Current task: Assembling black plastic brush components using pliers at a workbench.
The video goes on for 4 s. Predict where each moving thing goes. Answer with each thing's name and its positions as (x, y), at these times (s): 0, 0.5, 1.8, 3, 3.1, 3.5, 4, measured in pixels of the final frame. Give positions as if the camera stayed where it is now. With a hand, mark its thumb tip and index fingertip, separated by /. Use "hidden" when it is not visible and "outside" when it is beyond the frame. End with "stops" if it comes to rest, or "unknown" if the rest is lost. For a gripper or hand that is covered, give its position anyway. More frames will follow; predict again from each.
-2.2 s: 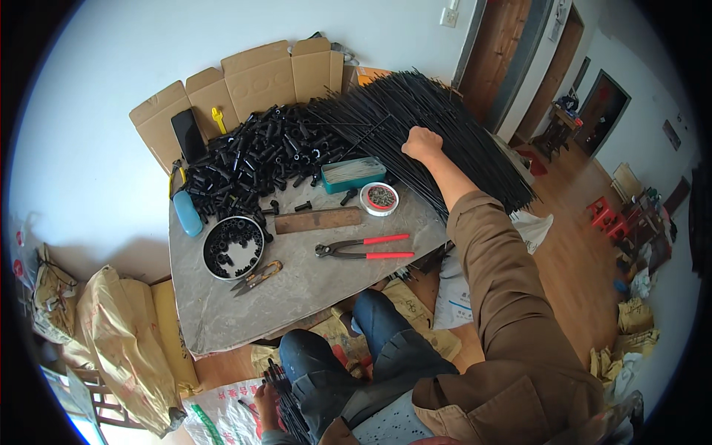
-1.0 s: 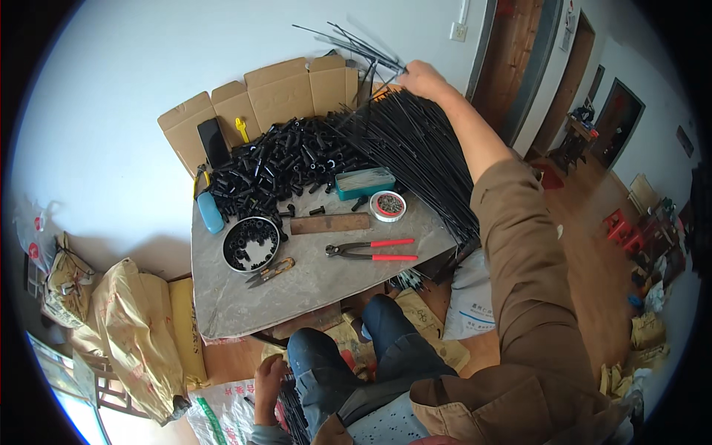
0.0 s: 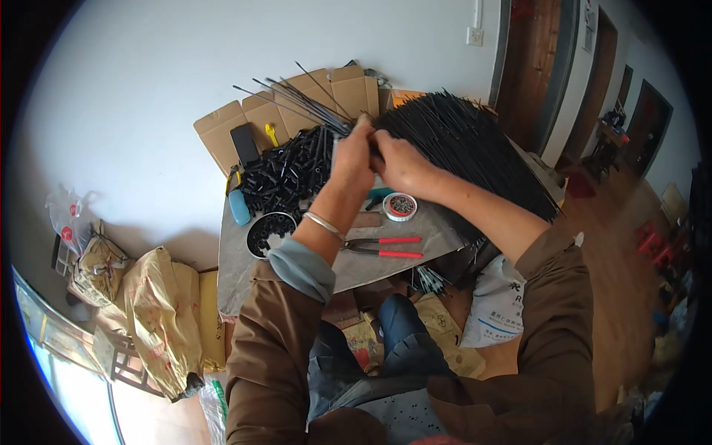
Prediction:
bundle of thin black rods: (347, 129) (335, 145) (285, 186) (324, 193) (318, 193) (345, 163) (302, 209)
left hand: (361, 117)/(374, 130) (335, 58)/(339, 85) (262, 139)/(285, 149) (279, 155)/(295, 163) (274, 159)/(287, 166) (212, 174)/(228, 169) (269, 153)/(286, 162)
right hand: (370, 155)/(375, 143) (315, 177)/(326, 188) (286, 220)/(298, 230) (333, 219)/(336, 231) (328, 219)/(331, 230) (342, 175)/(346, 183) (304, 230)/(311, 236)

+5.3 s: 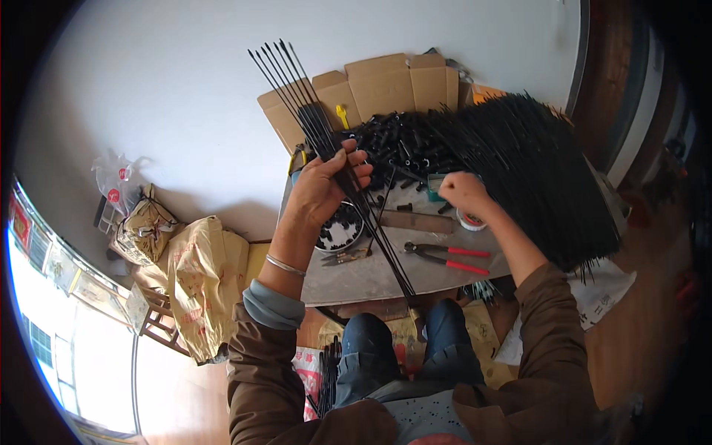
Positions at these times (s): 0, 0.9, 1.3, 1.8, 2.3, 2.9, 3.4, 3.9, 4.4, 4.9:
bundle of thin black rods: (345, 178) (371, 212) (398, 221) (362, 231) (356, 254) (409, 262) (415, 254) (418, 257) (417, 260) (401, 273)
red-handled pliers: (445, 256) (445, 252) (492, 252) stops
left hand: (343, 154)/(350, 142) (371, 178)/(385, 172) (403, 207)/(422, 204) (386, 257)/(401, 258) (365, 286)/(387, 288) (415, 287)/(424, 287) (435, 281)/(399, 230) (396, 280)/(384, 211) (415, 240)/(422, 237) (408, 241)/(417, 243)
right hand: (446, 190)/(447, 193) (447, 264)/(447, 246) (438, 232)/(445, 186) (378, 220)/(370, 205) (363, 257)/(361, 244) (432, 194)/(411, 183) (425, 209)/(410, 215) (417, 247)/(407, 250) (430, 246)/(425, 231) (399, 232)/(416, 206)

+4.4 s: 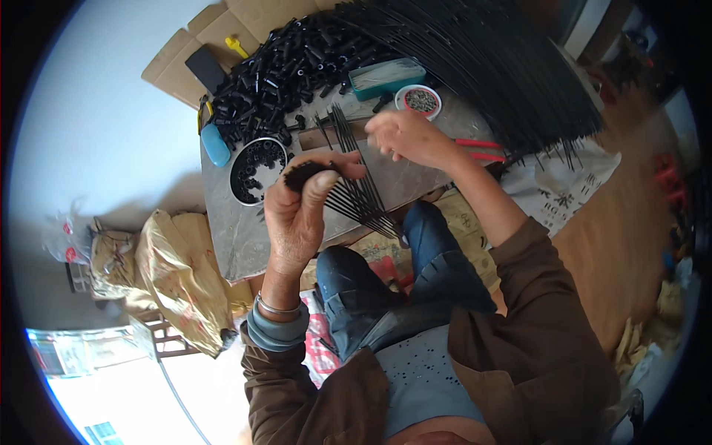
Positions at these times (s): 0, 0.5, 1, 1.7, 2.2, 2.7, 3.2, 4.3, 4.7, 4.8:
bundle of thin black rods: (347, 198) (342, 208) (356, 204) (347, 195) (343, 195) (342, 198) (336, 196) (311, 218) (344, 197) (349, 197)
left hand: (333, 172)/(345, 162) (320, 180)/(339, 174) (313, 172)/(336, 167) (315, 156)/(339, 153) (322, 148)/(340, 133) (304, 137)/(326, 130) (281, 126)/(308, 122) (283, 169)/(298, 156) (403, 229)/(405, 204) (409, 241)/(418, 216)
right hand: (367, 162)/(358, 145) (329, 153)/(340, 116) (357, 132)/(367, 105) (367, 217)/(370, 209) (364, 198)/(363, 189) (365, 206)/(360, 209) (382, 245)/(378, 236) (353, 163)/(362, 172) (340, 167)/(340, 171) (351, 168)/(350, 171)

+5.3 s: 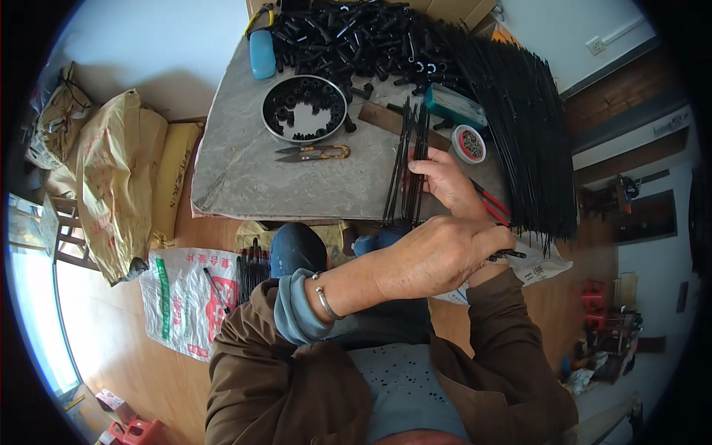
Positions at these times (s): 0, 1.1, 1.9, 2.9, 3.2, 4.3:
bundle of thin black rods: (414, 189) (413, 187) (404, 186) (418, 174) (417, 186) (459, 203)
left hand: (480, 259)/(501, 244) (477, 267)/(505, 245) (483, 272)/(506, 250) (481, 231)/(500, 209) (492, 225)/(495, 209) (481, 176)/(483, 171)
right hand: (411, 158)/(406, 156) (397, 153)/(406, 145) (381, 155)/(396, 151) (412, 132)/(428, 103) (374, 128)/(383, 103) (443, 101)/(444, 101)

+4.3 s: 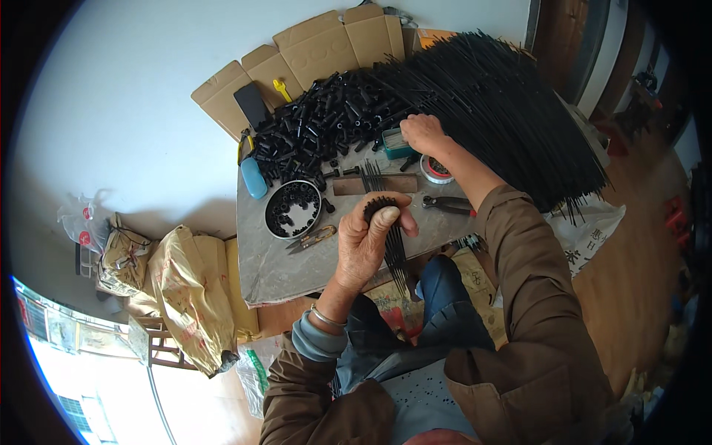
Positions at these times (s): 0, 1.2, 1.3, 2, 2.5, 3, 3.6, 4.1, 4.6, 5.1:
bundle of thin black rods: (389, 239) (389, 242) (389, 242) (393, 245) (392, 247) (393, 247) (394, 249) (385, 252) (377, 253) (385, 255)
thin silver wire: hidden (406, 197) (405, 197) (405, 200) (402, 200) (400, 203) (398, 203) (377, 209) (364, 211) (371, 211)
left hand: (395, 209)/(406, 201) (389, 207)/(400, 194) (387, 208)/(399, 195) (394, 209)/(408, 203) (395, 209)/(407, 198) (397, 212)/(407, 201) (404, 217)/(415, 204) (396, 234)/(391, 204) (390, 234)/(379, 201) (402, 239)/(397, 216)
right hand: (409, 136)/(411, 134) (423, 198)/(415, 192) (421, 199)/(411, 191) (424, 203)/(408, 193) (421, 202)/(406, 196) (421, 200)/(407, 195) (412, 202)/(406, 194) (388, 218)/(388, 202) (375, 214)/(374, 203) (381, 224)/(387, 206)

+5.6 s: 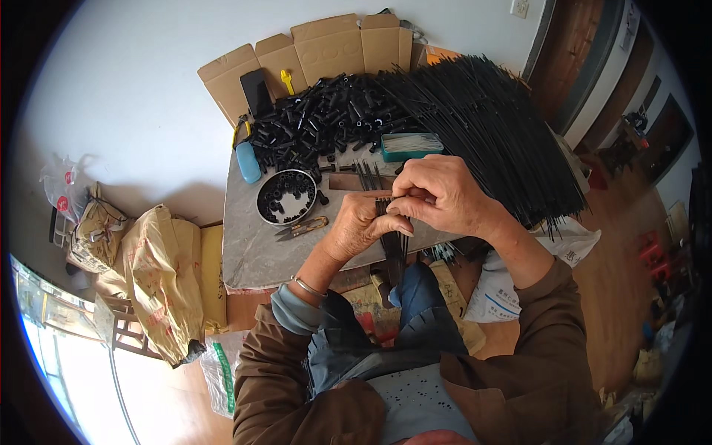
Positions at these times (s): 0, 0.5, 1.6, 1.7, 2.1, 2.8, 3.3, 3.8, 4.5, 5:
bundle of thin black rods: (392, 243) (388, 239) (379, 241) (385, 238) (391, 240) (377, 227) (376, 224) stops
thin silver wire: (387, 199) (378, 193) (391, 187) (414, 189) (420, 197) (404, 253) (400, 264) (395, 276) (401, 275) (402, 267)
thin silver wire: hidden hidden hidden hidden hidden hidden (408, 143) (378, 171) stops
left hand: (412, 234)/(404, 212) (400, 220)/(397, 211) (399, 258)/(383, 209) (397, 260)/(380, 212) (401, 273)/(390, 222) (396, 280)/(389, 227) unknown
right hand: (393, 207)/(404, 195) (390, 198)/(391, 188) (382, 184)/(389, 179) (381, 184)/(380, 172) (365, 180)/(364, 174) (417, 132)/(419, 131) (412, 138)/(417, 140) (390, 172)/(389, 170) stops

